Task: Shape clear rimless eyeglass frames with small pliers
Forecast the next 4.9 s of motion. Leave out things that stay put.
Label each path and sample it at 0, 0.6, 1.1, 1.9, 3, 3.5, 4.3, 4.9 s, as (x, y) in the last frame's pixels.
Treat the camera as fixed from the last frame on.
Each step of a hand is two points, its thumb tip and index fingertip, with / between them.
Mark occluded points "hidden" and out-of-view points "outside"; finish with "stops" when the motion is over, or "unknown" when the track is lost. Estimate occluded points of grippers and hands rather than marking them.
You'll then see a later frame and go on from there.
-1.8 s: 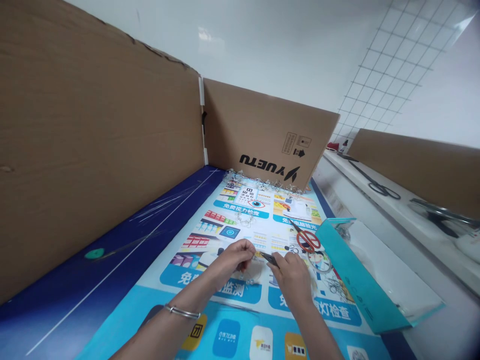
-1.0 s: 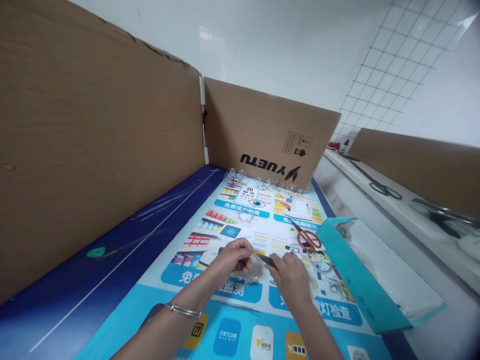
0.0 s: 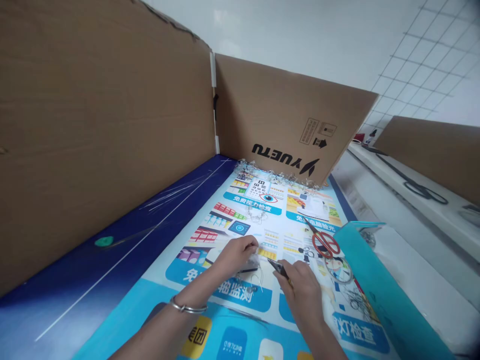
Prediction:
small black and yellow pliers: (280, 269) (285, 268) (281, 270) (272, 270) (267, 271) (266, 272) (256, 255) (264, 250)
clear rimless eyeglass frame: (253, 268) (248, 267) (247, 276) (243, 273) (241, 267) (240, 269) (240, 269) (246, 272)
left hand: (254, 248)/(258, 251) (246, 247)/(247, 250) (244, 254)/(244, 257) (242, 251)/(242, 254) (242, 248)/(241, 251) (243, 247)/(241, 252) (234, 244)/(240, 247) (248, 247)/(250, 252)
right hand: (280, 274)/(282, 262) (284, 274)/(285, 262) (281, 275)/(282, 263) (268, 277)/(271, 265) (264, 277)/(264, 266) (263, 278)/(266, 268) (256, 260)/(258, 258) (261, 254)/(263, 257)

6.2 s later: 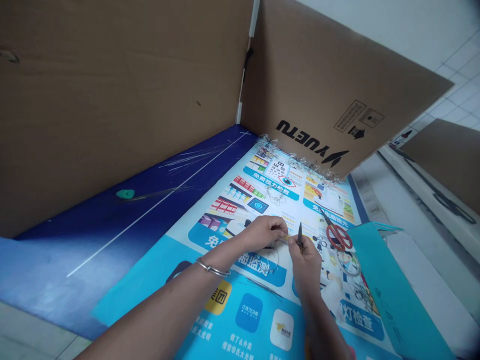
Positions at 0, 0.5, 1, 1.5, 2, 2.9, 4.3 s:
small black and yellow pliers: (300, 237) (295, 241) (295, 246) (290, 253) (293, 247) (296, 242) (300, 243)
left hand: (284, 233)/(287, 235) (276, 224)/(279, 228) (285, 232)/(287, 231) (284, 237)/(289, 239) (287, 230)/(291, 235) (286, 225)/(286, 230) (292, 231)/(289, 236)
right hand: (293, 240)/(292, 243) (293, 245)/(292, 245) (293, 253)/(293, 260) (287, 259)/(286, 266) (291, 254)/(295, 265) (295, 248)/(293, 256) (297, 246)/(293, 247)

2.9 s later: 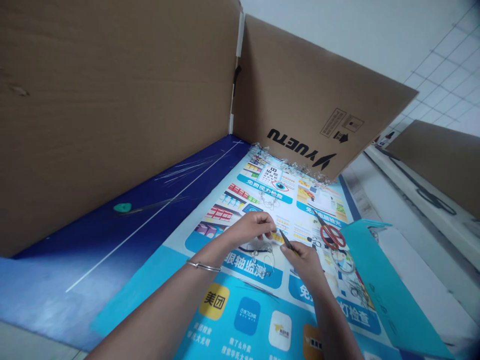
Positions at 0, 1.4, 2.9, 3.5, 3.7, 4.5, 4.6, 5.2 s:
small black and yellow pliers: (287, 242) (290, 243) (280, 250) (278, 250) (279, 250) (282, 249) stops
clear rimless eyeglass frame: (266, 254) (269, 257) (262, 246) (263, 246) (264, 246) (262, 238) stops
left hand: (276, 226)/(276, 231) (281, 231)/(279, 236) (266, 229)/(267, 230) (266, 229)/(265, 233) (265, 230)/(264, 234) (268, 225)/(268, 227) stops

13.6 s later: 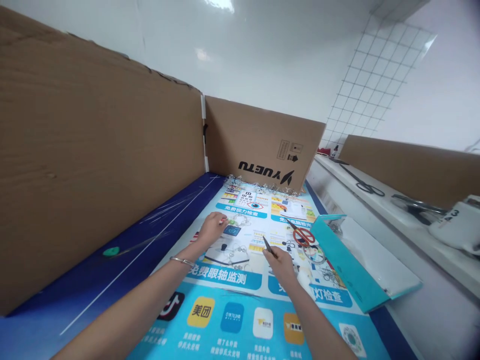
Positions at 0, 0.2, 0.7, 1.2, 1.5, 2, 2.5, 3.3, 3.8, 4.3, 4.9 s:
small black and yellow pliers: (269, 247) (266, 248) (257, 256) (254, 255) (253, 259) (253, 258) (255, 256) (248, 260) (246, 255) (256, 246) (247, 244)
clear rimless eyeglass frame: (236, 254) (236, 254) (244, 266) (243, 266) (244, 267) (244, 265) (246, 263) (235, 250) (235, 250) (237, 251) (238, 259)
right hand: (268, 251)/(270, 260) (264, 253)/(266, 261) (254, 261)/(253, 265) (252, 261)/(251, 267) (250, 265)/(251, 272) (251, 264)/(252, 272) (252, 260)/(254, 268) (244, 262)/(246, 268) (244, 259)/(245, 249) (253, 251)/(254, 247) (247, 247)/(249, 244)

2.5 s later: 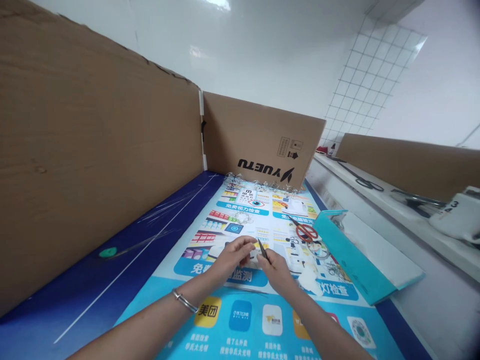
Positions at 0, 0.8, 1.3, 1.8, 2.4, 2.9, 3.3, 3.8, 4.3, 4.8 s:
small black and yellow pliers: (263, 251) (256, 256) (254, 251) (263, 242) (253, 240) stops
clear rimless eyeglass frame: (252, 260) (240, 247) (240, 247) (242, 248) (243, 256) stops
left hand: (253, 244)/(257, 245) (250, 242)/(256, 248) (246, 238)/(253, 240) (236, 229)/(239, 231) (233, 241)/(232, 241) (232, 236)/(233, 237) (231, 234)/(233, 233) (232, 233)/(234, 233) (228, 225)/(234, 225) (221, 230)/(229, 231)
right hand: (261, 256)/(263, 264) (252, 257)/(254, 263) (252, 255)/(252, 245) (261, 247)/(260, 243) (254, 243)/(255, 240) (255, 242)/(254, 238) stops

